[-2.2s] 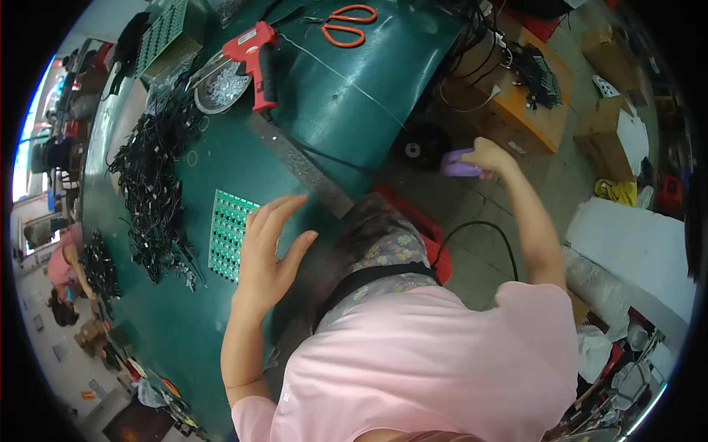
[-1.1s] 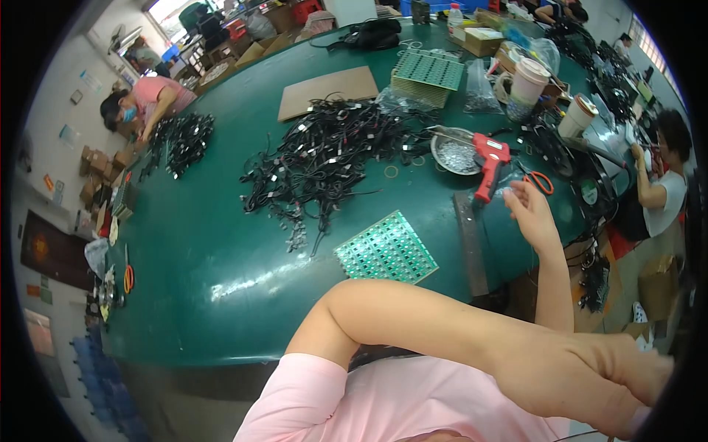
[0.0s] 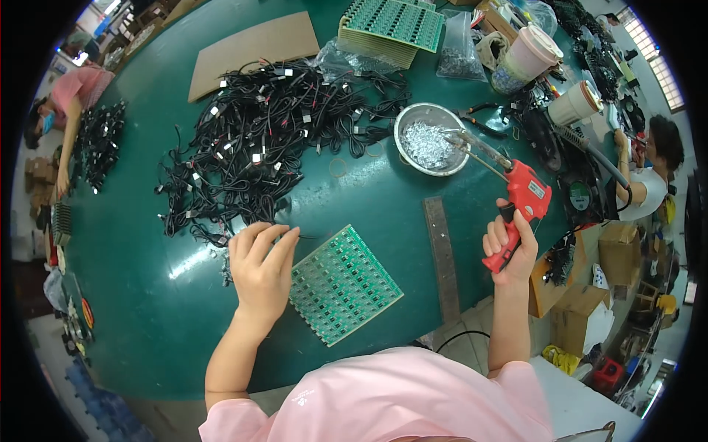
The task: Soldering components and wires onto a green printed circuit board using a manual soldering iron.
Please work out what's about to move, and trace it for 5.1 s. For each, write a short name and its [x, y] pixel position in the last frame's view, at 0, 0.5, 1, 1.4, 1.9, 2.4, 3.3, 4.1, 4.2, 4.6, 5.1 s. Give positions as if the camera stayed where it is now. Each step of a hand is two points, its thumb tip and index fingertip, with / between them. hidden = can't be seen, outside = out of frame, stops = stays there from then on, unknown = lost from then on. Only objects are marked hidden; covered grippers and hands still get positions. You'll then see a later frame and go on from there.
red soldering gun: [524, 190] [521, 189] [512, 173] [505, 181] [504, 180] [503, 181] [456, 204] [501, 210] [482, 219] [419, 251] [410, 250]
black bundled USB cable: hidden hidden [275, 221] [279, 220] [298, 217] [301, 198] [212, 203] [279, 287] [277, 288] [270, 294] [263, 300]
left hand: [291, 242]/[292, 231] [306, 244]/[305, 234] [308, 256]/[307, 244] [303, 249]/[306, 237] [300, 227]/[302, 221] [301, 203]/[300, 194] [203, 213]/[207, 199] [290, 282]/[288, 276] [289, 282]/[287, 274] [294, 282]/[294, 272] [302, 288]/[298, 282]
right hand: [518, 210]/[499, 198] [521, 212]/[497, 203] [502, 190]/[491, 181] [493, 198]/[483, 191] [491, 197]/[480, 194] [492, 200]/[484, 207] [456, 232]/[471, 212] [502, 237]/[481, 219] [485, 247]/[457, 234] [416, 270]/[399, 258] [400, 268]/[389, 253]

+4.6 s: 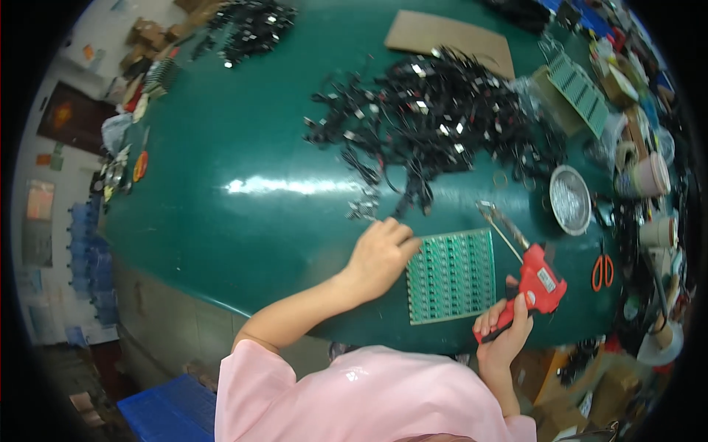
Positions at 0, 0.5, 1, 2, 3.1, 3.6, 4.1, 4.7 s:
red soldering gun: [538, 278] [526, 274] [526, 271] [502, 309] [497, 310] [507, 303] [514, 288] [512, 304]
black bundled USB cable: [382, 250] [366, 252] [375, 239] [384, 312] hidden [383, 312] [381, 308] [381, 306]
right hand: [524, 293]/[510, 278] [509, 286]/[500, 271] [507, 287]/[498, 270] [485, 332]/[484, 313] [479, 333]/[480, 317] [489, 328]/[487, 306] [500, 308]/[488, 290] [493, 326]/[487, 304]

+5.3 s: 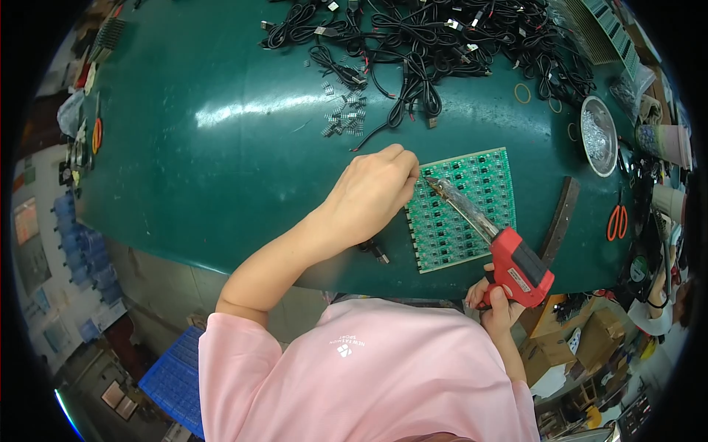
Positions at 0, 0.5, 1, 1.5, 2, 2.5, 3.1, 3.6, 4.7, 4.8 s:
red soldering gun: [515, 263] [511, 261] [510, 263] [533, 264] [512, 263] [508, 263] [519, 266] [511, 261] [646, 221] [642, 227]
right hand: [496, 287]/[490, 263] [491, 287]/[486, 266] [485, 289]/[486, 262] [503, 287]/[506, 254] [487, 288]/[488, 265] [484, 289]/[487, 266] [493, 290]/[498, 260] [488, 286]/[489, 267] [622, 225]/[624, 212] [616, 233]/[617, 216]

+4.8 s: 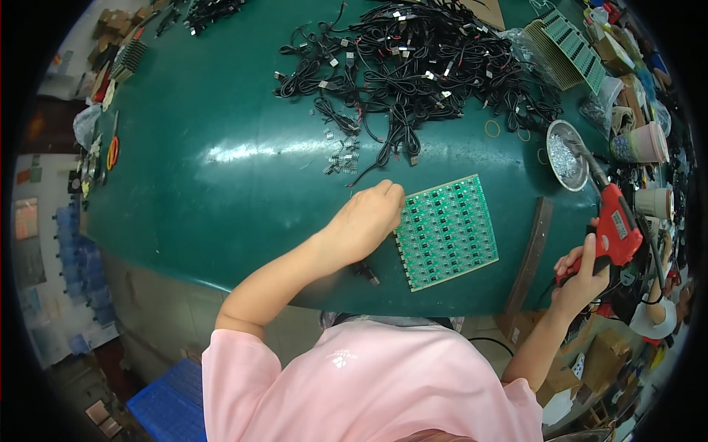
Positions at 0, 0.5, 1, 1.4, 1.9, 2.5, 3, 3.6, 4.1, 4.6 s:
red soldering gun: [616, 223] [574, 236] [572, 239] [535, 249] [512, 241] [471, 229] [469, 232] [472, 226] [516, 273] [502, 273]
black bundled USB cable: [362, 269] [375, 282] stops
black bundled USB cable: hidden [380, 146] [294, 38] [312, 222] [345, 201] [348, 232] [352, 229] [352, 220] [341, 195] [338, 193]
left hand: [396, 209]/[394, 202] [374, 120]/[379, 114] outside [387, 216]/[388, 209] [386, 233]/[389, 225] [407, 257]/[411, 249] [406, 259]/[409, 250] [404, 251]/[405, 246] [398, 217]/[398, 210] [397, 215]/[394, 213]
right hand: [591, 235]/[591, 220] [543, 258]/[546, 237] [539, 258]/[545, 236] [509, 275]/[509, 249] [484, 269]/[484, 241] [426, 259]/[430, 247] [425, 260]/[430, 250] [424, 254]/[426, 250] [497, 299]/[496, 276] [487, 298]/[480, 280]

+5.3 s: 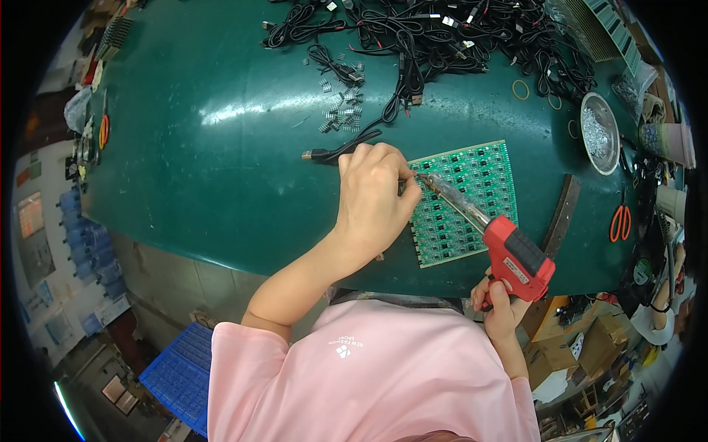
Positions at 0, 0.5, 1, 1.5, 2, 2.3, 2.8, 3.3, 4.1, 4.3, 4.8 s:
red soldering gun: [513, 254] [518, 260] [519, 256] [533, 236] [527, 237] [527, 238] [528, 238] [534, 264] [536, 237] stops
black bundled USB cable: hidden hidden [344, 143] [351, 140] [347, 142] [351, 140] [351, 140] [352, 138] [362, 197] [376, 201] [324, 215]
right hand: [495, 281]/[490, 267] [495, 289]/[496, 261] [499, 282]/[498, 258] [509, 265]/[511, 232] [502, 266]/[505, 232] [504, 264]/[505, 232] [502, 265]/[504, 233] [513, 285]/[506, 256] [511, 262]/[502, 232] stops

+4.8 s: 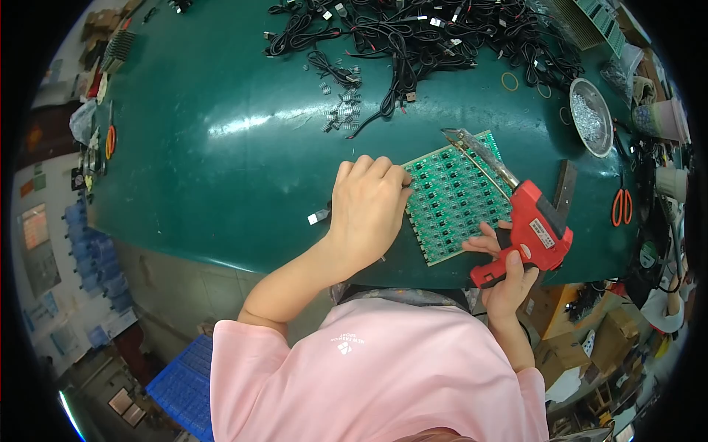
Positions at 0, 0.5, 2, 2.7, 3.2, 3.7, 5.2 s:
red soldering gun: [537, 221] [536, 219] [534, 220] [535, 227] [513, 269] [509, 267] [512, 263]
black bundled USB cable: [327, 212] [359, 196] hidden hidden hidden hidden hidden
left hand: [404, 190]/[404, 183] [375, 196]/[349, 192] [379, 209]/[378, 204] [396, 200]/[395, 196] [397, 201]/[396, 195] [398, 200]/[397, 195] [403, 192]/[402, 187]
right hand: [515, 247]/[505, 221] [514, 245]/[505, 218] [510, 247]/[504, 218] [511, 253]/[503, 224] [494, 299]/[490, 268] [490, 296]/[488, 274] [492, 289]/[489, 265]

